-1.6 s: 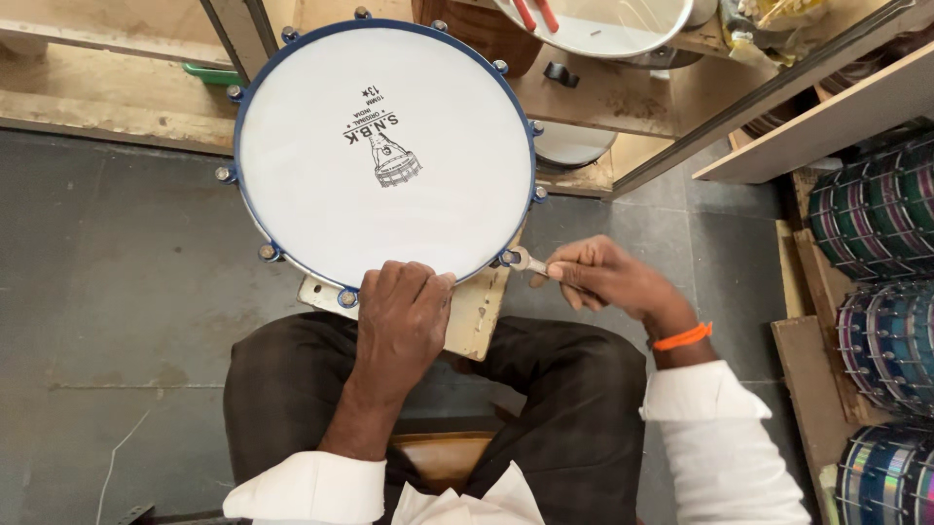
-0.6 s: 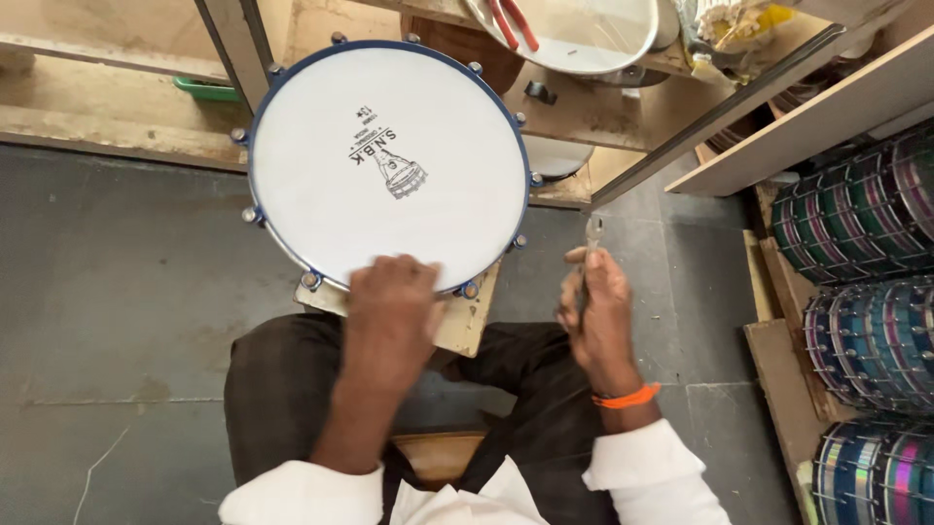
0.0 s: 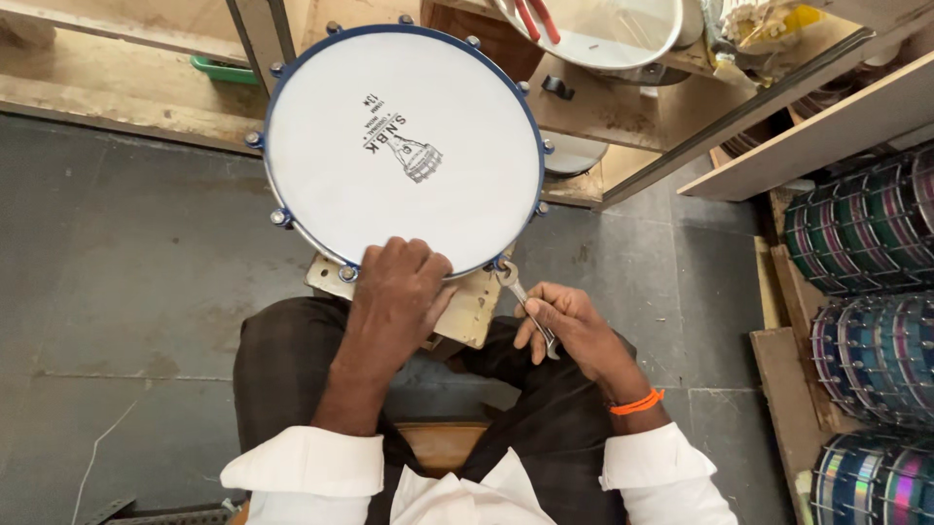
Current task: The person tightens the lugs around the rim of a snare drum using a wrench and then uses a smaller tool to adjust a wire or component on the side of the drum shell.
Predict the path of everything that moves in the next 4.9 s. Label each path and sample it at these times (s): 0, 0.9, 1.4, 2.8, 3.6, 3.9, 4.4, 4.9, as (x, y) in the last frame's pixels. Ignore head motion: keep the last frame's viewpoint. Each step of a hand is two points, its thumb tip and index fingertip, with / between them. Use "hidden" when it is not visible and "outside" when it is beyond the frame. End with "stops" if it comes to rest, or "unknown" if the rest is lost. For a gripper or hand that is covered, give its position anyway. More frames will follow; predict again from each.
silver open-ended wrench: (528, 309) (511, 313) (542, 297) (497, 314) (546, 291) (537, 304) (549, 306) (551, 291)
right hand: (531, 300)/(523, 316) (511, 306)/(494, 322) (539, 284)/(531, 301) (495, 297)/(489, 314) (534, 272)/(528, 291) (521, 281)/(517, 296) (543, 280)/(526, 295) (530, 274)/(527, 295)

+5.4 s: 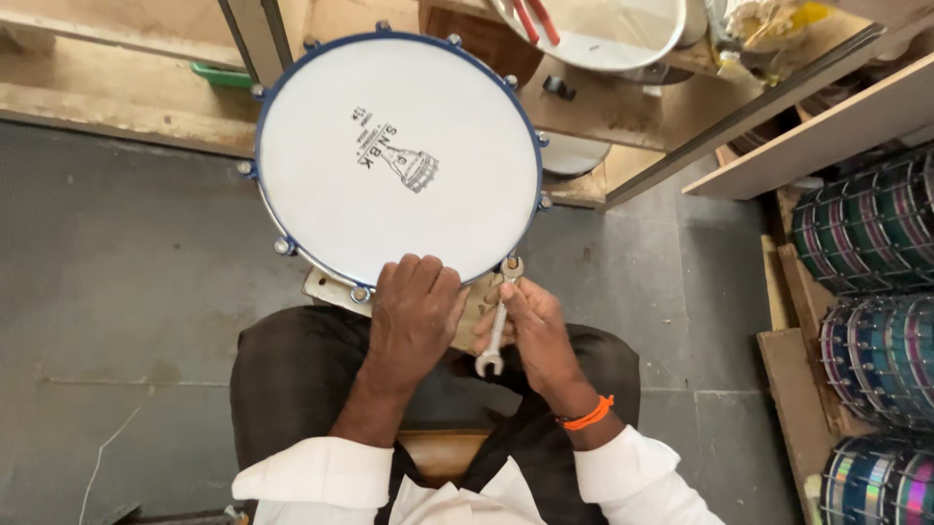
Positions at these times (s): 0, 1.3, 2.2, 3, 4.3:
silver open-ended wrench: (501, 316) (554, 304) (565, 285) (558, 264) (559, 268)
left hand: (464, 290)/(451, 292) (451, 309)/(429, 290) (463, 307)/(440, 292) (466, 308)/(456, 280) (456, 297)/(441, 285)
right hand: (516, 284)/(495, 299) (548, 293)/(541, 309) (561, 275)/(553, 300) (560, 248)/(541, 258) (543, 266)/(546, 280)

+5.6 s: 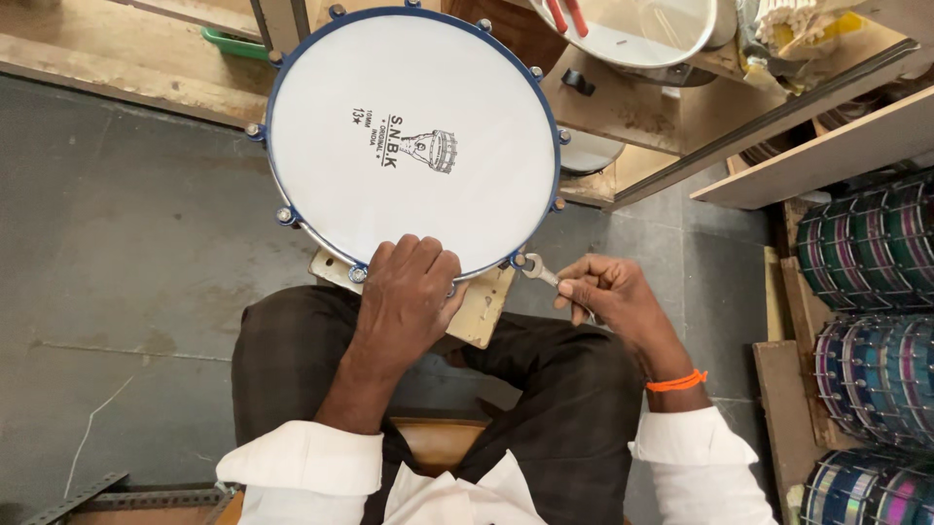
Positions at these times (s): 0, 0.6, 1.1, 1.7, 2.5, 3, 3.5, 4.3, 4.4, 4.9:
silver open-ended wrench: (563, 289) (567, 266) (547, 300) (562, 275) (570, 309) (552, 292) (490, 292) (511, 306) stops
right hand: (563, 284)/(558, 283) (560, 269)/(554, 274) (546, 288)/(527, 288) (559, 267)/(556, 282) (568, 305)/(550, 298) (550, 284)/(537, 294) (505, 272)/(489, 274) (517, 284)/(499, 285) stops

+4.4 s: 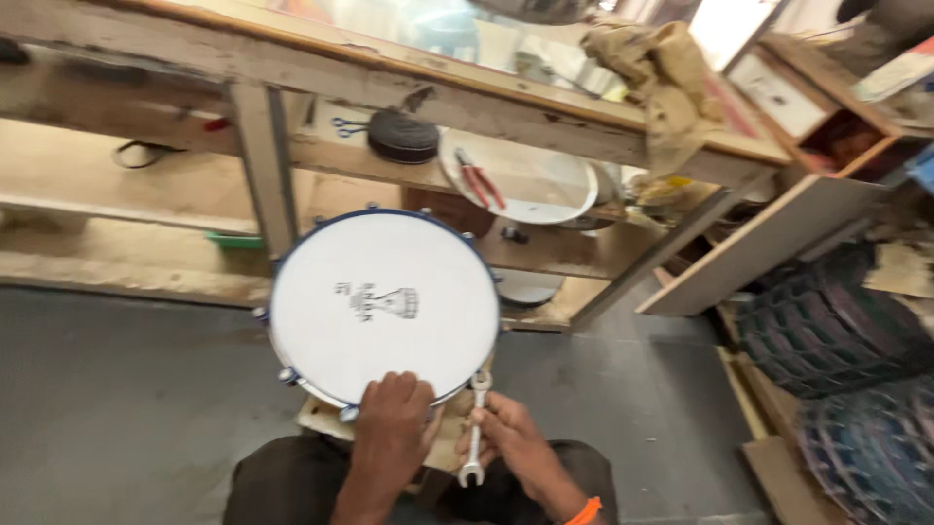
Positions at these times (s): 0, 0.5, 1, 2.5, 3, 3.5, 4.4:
silver open-ended wrench: (476, 429) (475, 432) (477, 432) (493, 425) (521, 419) (521, 413) (470, 419)
right hand: (473, 409)/(459, 413) (474, 411)/(461, 418) (474, 412)/(463, 422) (487, 403)/(474, 409) (518, 408)/(507, 413) (522, 408)/(509, 401) (470, 396)/(457, 399)

